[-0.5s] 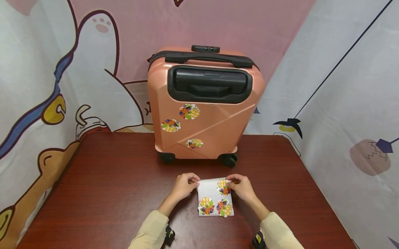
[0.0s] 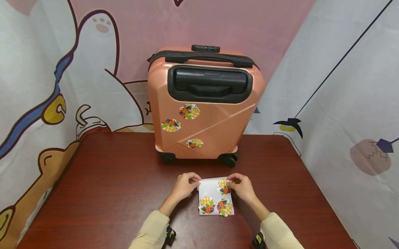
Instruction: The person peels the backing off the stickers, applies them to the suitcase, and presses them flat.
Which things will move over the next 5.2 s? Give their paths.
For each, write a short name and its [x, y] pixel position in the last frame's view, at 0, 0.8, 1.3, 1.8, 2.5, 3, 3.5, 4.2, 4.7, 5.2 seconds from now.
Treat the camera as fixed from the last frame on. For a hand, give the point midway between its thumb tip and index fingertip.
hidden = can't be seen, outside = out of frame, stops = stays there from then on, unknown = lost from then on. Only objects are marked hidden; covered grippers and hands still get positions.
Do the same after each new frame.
round fruit-pattern sticker: [224, 187] [223, 188] [223, 188] [223, 185] [222, 181] [214, 174] [212, 170] [211, 147] [212, 138] [212, 136]
left hand: [204, 182] [204, 182] [203, 182] [203, 182] [204, 177] [210, 174] [210, 169] [208, 147] [209, 138] [209, 136]
right hand: [232, 183] [232, 185] [232, 185] [234, 183] [232, 179] [224, 173] [223, 169] [222, 147] [223, 138] [224, 135]

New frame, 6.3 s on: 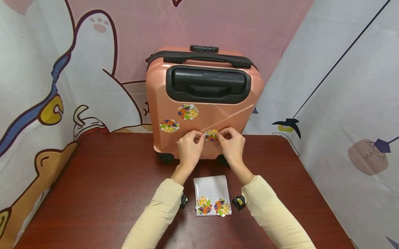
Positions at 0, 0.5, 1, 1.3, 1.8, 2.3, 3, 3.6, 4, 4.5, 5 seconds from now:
right hand: [223, 134] [224, 136] [219, 140] [217, 136] [216, 132] [215, 132] [217, 132] [215, 133] [217, 140] [222, 131] [226, 132]

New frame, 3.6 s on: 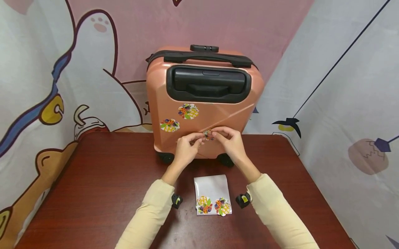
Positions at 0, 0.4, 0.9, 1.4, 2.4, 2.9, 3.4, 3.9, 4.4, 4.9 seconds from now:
left hand: [208, 137] [208, 138] [208, 138] [208, 138] [208, 141] [207, 152] [201, 167] [198, 181] [200, 192] [202, 196]
right hand: [216, 132] [217, 139] [222, 130] [226, 131] [230, 137] [230, 150] [231, 168] [232, 183] [231, 192] [230, 195]

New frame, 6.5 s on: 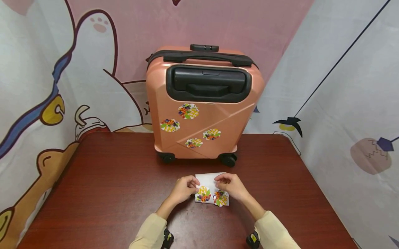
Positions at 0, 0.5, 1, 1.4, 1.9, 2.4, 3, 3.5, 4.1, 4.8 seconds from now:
round fruit-pattern sticker: [203, 194] [204, 194] [204, 196] [204, 196] [205, 198] [206, 199] [208, 197] [210, 189] [210, 175] [211, 160]
left hand: [203, 188] [203, 189] [204, 189] [204, 188] [202, 190] [202, 192] [202, 191] [205, 188] [206, 177] [208, 160]
right hand: [220, 184] [212, 188] [210, 190] [211, 192] [212, 195] [213, 196] [216, 193] [218, 185] [219, 174] [221, 160]

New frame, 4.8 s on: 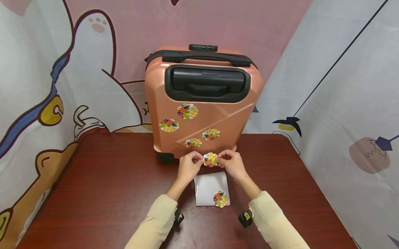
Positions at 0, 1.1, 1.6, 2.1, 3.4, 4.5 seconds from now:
round fruit-pattern sticker: [211, 160] [211, 148] stops
left hand: [208, 160] [208, 148] [208, 146] [208, 146] [210, 151] [208, 150]
right hand: [220, 160] [222, 147] [222, 146] [222, 145] [219, 149] [217, 146]

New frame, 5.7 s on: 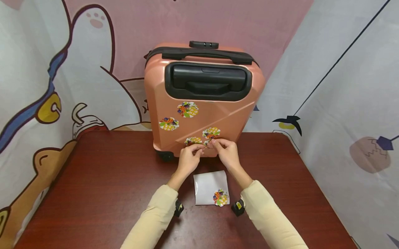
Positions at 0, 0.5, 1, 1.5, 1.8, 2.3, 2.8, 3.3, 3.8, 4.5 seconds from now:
left hand: [208, 148] [208, 148] [208, 149] [208, 149] [208, 149] [208, 149] [208, 150] [205, 155] [199, 167] [197, 183]
right hand: [215, 141] [217, 146] [219, 142] [222, 137] [223, 143] [227, 138] [229, 143] [229, 155] [231, 171] [231, 185]

